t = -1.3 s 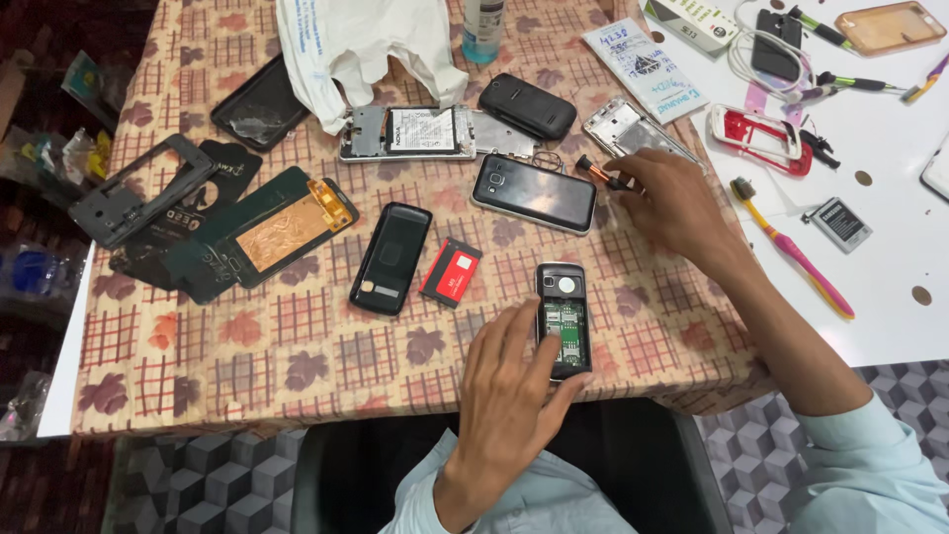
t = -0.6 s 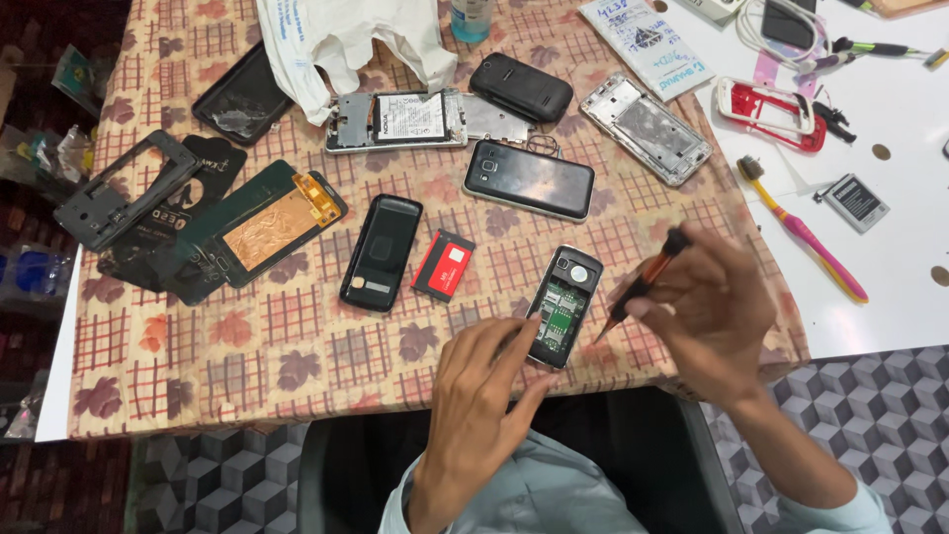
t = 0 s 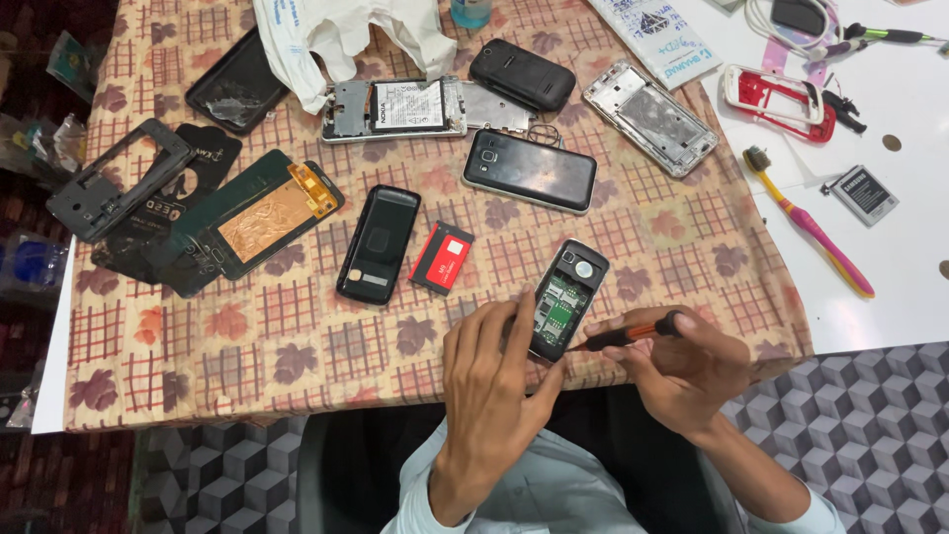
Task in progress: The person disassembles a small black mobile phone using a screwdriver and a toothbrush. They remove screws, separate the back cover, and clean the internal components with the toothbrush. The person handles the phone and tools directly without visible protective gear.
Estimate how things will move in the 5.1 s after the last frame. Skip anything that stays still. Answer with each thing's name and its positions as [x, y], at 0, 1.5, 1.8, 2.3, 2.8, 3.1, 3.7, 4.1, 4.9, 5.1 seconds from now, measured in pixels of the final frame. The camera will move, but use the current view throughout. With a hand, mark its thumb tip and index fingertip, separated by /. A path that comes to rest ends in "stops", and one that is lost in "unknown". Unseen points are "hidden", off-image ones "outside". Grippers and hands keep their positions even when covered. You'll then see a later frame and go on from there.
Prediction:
small black phone with exposed green circuit board: [564, 301] [586, 314] [583, 312] [592, 327] [594, 325] [587, 316] [571, 339] [545, 304] stops
orange and black screwdriver: [629, 334] [719, 348] [710, 375] [707, 378] [699, 369] [719, 336] [708, 293] [678, 285] [659, 306] [655, 310]
left hand: [559, 363]/[525, 294] [546, 358]/[554, 305] [554, 355]/[552, 306] [553, 354]/[549, 303] [538, 332]/[538, 275] [534, 325]/[548, 243] [617, 379]/[572, 288] [564, 373]/[568, 299] [521, 341]/[530, 280] [522, 339]/[530, 281]
right hand: [627, 343]/[688, 315] [700, 359]/[788, 346] [802, 402]/[707, 345] [683, 385]/[786, 413] [813, 397]/[702, 347] [736, 344]/[791, 322] [677, 289]/[781, 296] [656, 301]/[741, 280] [645, 317]/[714, 293] [634, 325]/[700, 297]

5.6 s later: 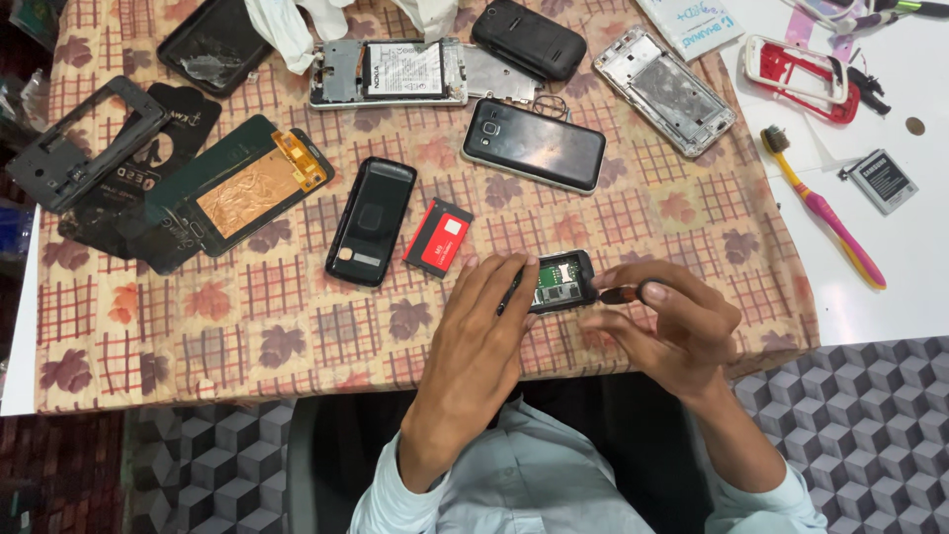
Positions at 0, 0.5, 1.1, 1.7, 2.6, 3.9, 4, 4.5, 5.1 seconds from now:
orange and black screwdriver: [626, 294] [624, 291] [627, 288] [639, 278] [647, 270] [645, 272] [652, 267] [651, 279] [676, 266]
right hand: [589, 324]/[652, 286] [615, 295]/[638, 269] [616, 311]/[640, 272] [600, 303]/[670, 244] [624, 285]/[686, 241] [614, 303]/[691, 251] [626, 285]/[692, 239] [639, 297]/[694, 260] [648, 283]/[733, 246]

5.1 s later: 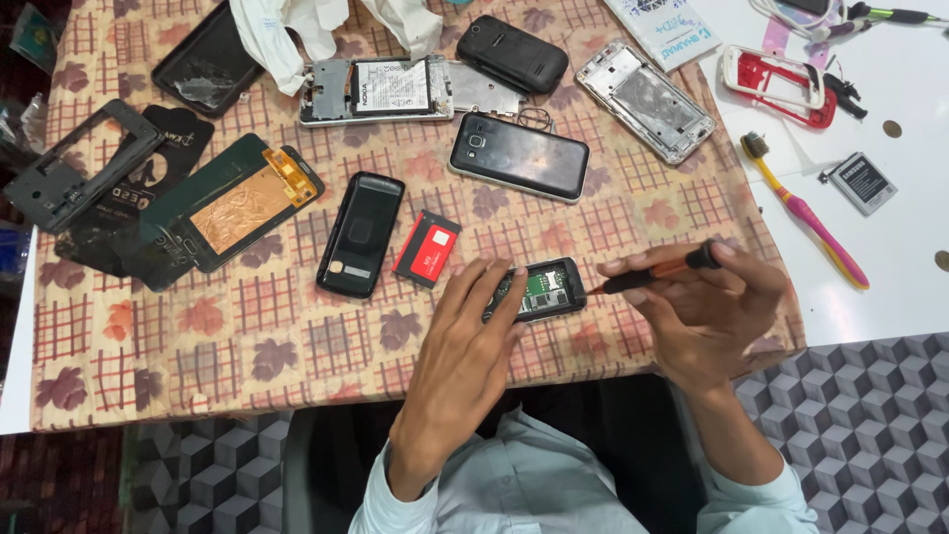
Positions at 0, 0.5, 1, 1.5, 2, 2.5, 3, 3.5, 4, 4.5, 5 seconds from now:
small black phone with exposed green circuit board: [526, 292] [512, 295] [512, 295] [512, 295] [528, 295] [538, 305] [541, 321] [541, 322] [539, 322] [548, 332] [552, 340]
orange and black screwdriver: [657, 271] [614, 259] [674, 255] [718, 251] [718, 252] [679, 270] [717, 320] [706, 348] [677, 322] [744, 345] [746, 355]
left hand: [516, 327]/[520, 271] [522, 314]/[517, 294] [363, 255]/[358, 243] [407, 279]/[411, 257] [531, 332]/[547, 262] [583, 341]/[564, 274] [575, 354]/[571, 304] [571, 363]/[572, 308] [576, 365]/[571, 307] [588, 380]/[579, 315] [589, 397]/[585, 328]
right hand: [632, 289]/[710, 251] [586, 281]/[674, 232] [639, 266]/[739, 239] [690, 265]/[788, 241] [686, 266]/[786, 238] [658, 281]/[738, 244] [689, 316]/[795, 323] [676, 333]/[773, 346] [653, 326]/[738, 316] [706, 336]/[828, 351] [706, 344]/[837, 366]

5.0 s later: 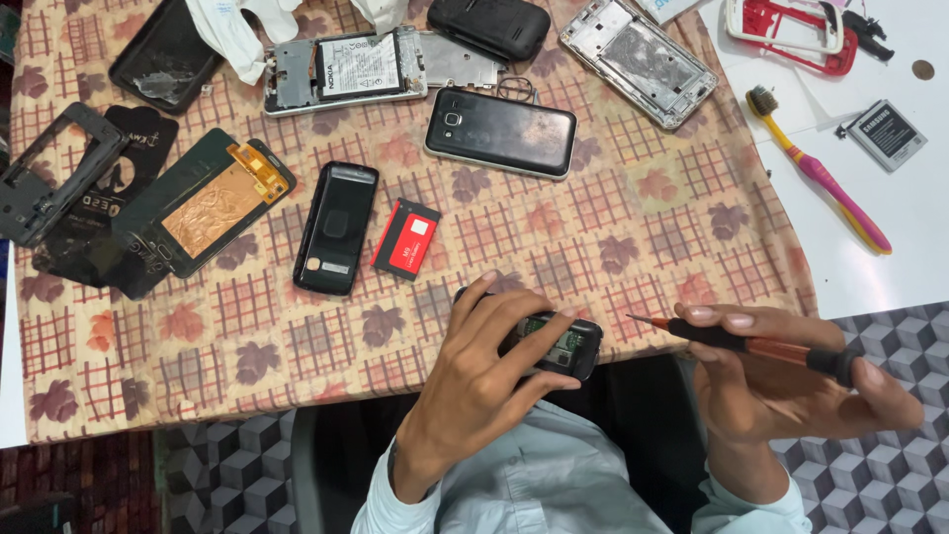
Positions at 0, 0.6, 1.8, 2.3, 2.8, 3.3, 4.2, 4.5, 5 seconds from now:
small black phone with exposed green circuit board: [532, 334] [529, 332] [525, 321] [524, 322] [523, 323] [527, 324] [566, 304] [543, 309] [522, 306]
orange and black screwdriver: [746, 344] [738, 335] [663, 304] [655, 298] [620, 296] [708, 263] [740, 273] [746, 268] [690, 268]
left hand: [574, 390]/[569, 318] [572, 386]/[567, 317] [569, 365]/[555, 297] [572, 363]/[555, 293] [564, 365]/[554, 292] [570, 368]/[560, 297] [585, 352]/[557, 288] [512, 353]/[538, 277] [560, 372]/[561, 288]
right hand: [704, 329]/[846, 360] [701, 324]/[832, 348] [646, 302]/[730, 292] [645, 304]/[718, 285] [598, 308]/[648, 277] [680, 276]/[785, 246] [704, 284]/[809, 263] [709, 275]/[814, 255] [662, 275]/[751, 243]

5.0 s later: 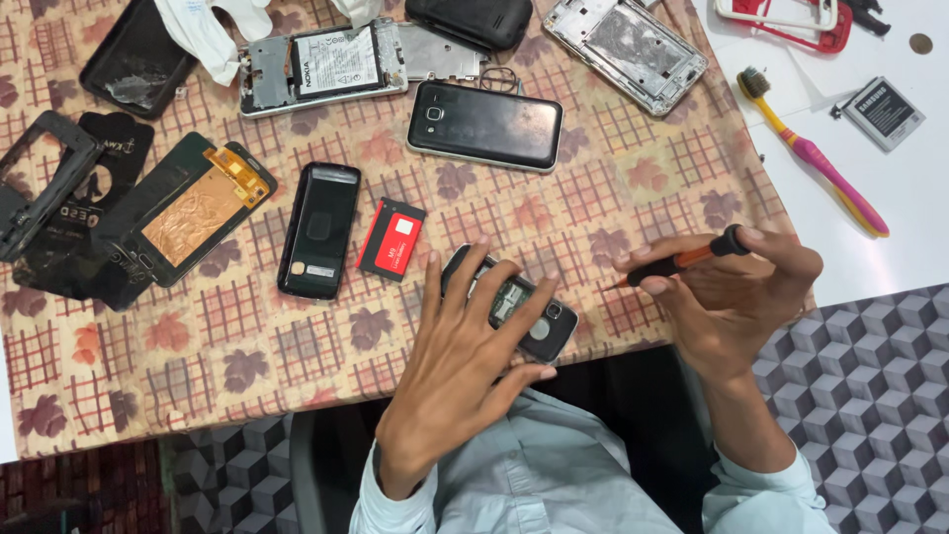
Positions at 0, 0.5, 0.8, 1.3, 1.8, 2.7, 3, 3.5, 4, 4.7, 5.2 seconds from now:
orange and black screwdriver: [679, 261] [685, 271] [688, 271] [685, 272] [657, 299] [607, 318] [606, 304] [610, 292] [613, 300] [654, 319] [655, 315]
left hand: [551, 369]/[550, 285] [538, 379]/[550, 315] [543, 384]/[551, 317] [543, 390]/[551, 321] [545, 378]/[553, 306] [548, 379]/[546, 301] [549, 377]/[546, 301] [549, 374]/[548, 299] [550, 376]/[546, 302] [551, 356]/[539, 286] [535, 334]/[527, 274]
right hand: [651, 268]/[740, 234] [658, 275]/[753, 240] [660, 276]/[753, 248] [655, 279]/[747, 251] [635, 304]/[727, 273] [617, 320]/[632, 301] [591, 310]/[635, 274] [604, 304]/[647, 262] [610, 307]/[648, 273] [627, 331]/[726, 302] [623, 325]/[715, 301]

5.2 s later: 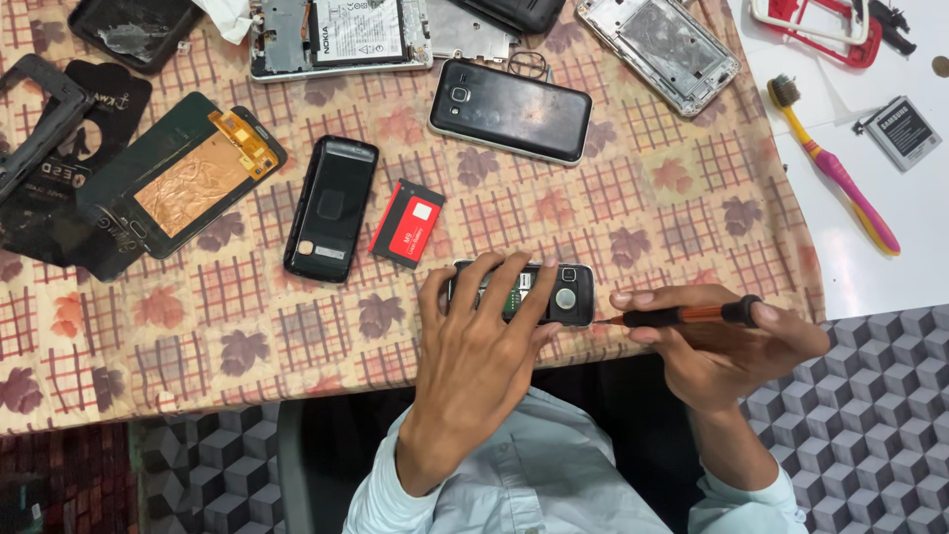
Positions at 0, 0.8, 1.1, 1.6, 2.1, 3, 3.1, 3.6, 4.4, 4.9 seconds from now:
small black phone with exposed green circuit board: [520, 292] [521, 293] [519, 291] [519, 292] [518, 291] [524, 295] [522, 295] [521, 324] [529, 348] [544, 345]
orange and black screwdriver: [678, 314] [632, 325] [630, 322] [638, 319] [633, 324] [726, 220] [708, 209] [657, 215] [648, 227] [648, 227]
left hand: [552, 328]/[549, 264] [549, 326]/[551, 263] [548, 324]/[548, 260] [550, 323]/[548, 264] [548, 321]/[547, 262] [513, 335]/[510, 268] [512, 333]/[506, 265] [529, 359]/[504, 286] [545, 407]/[450, 294] [525, 404]/[482, 304]
right hand: [641, 322]/[746, 305] [596, 343]/[669, 323] [623, 317]/[661, 305] [629, 321]/[668, 293] [620, 325]/[664, 316] [669, 253]/[782, 180] [662, 251]/[745, 169] [635, 248]/[652, 215] [552, 369]/[562, 283] [564, 383]/[576, 285]

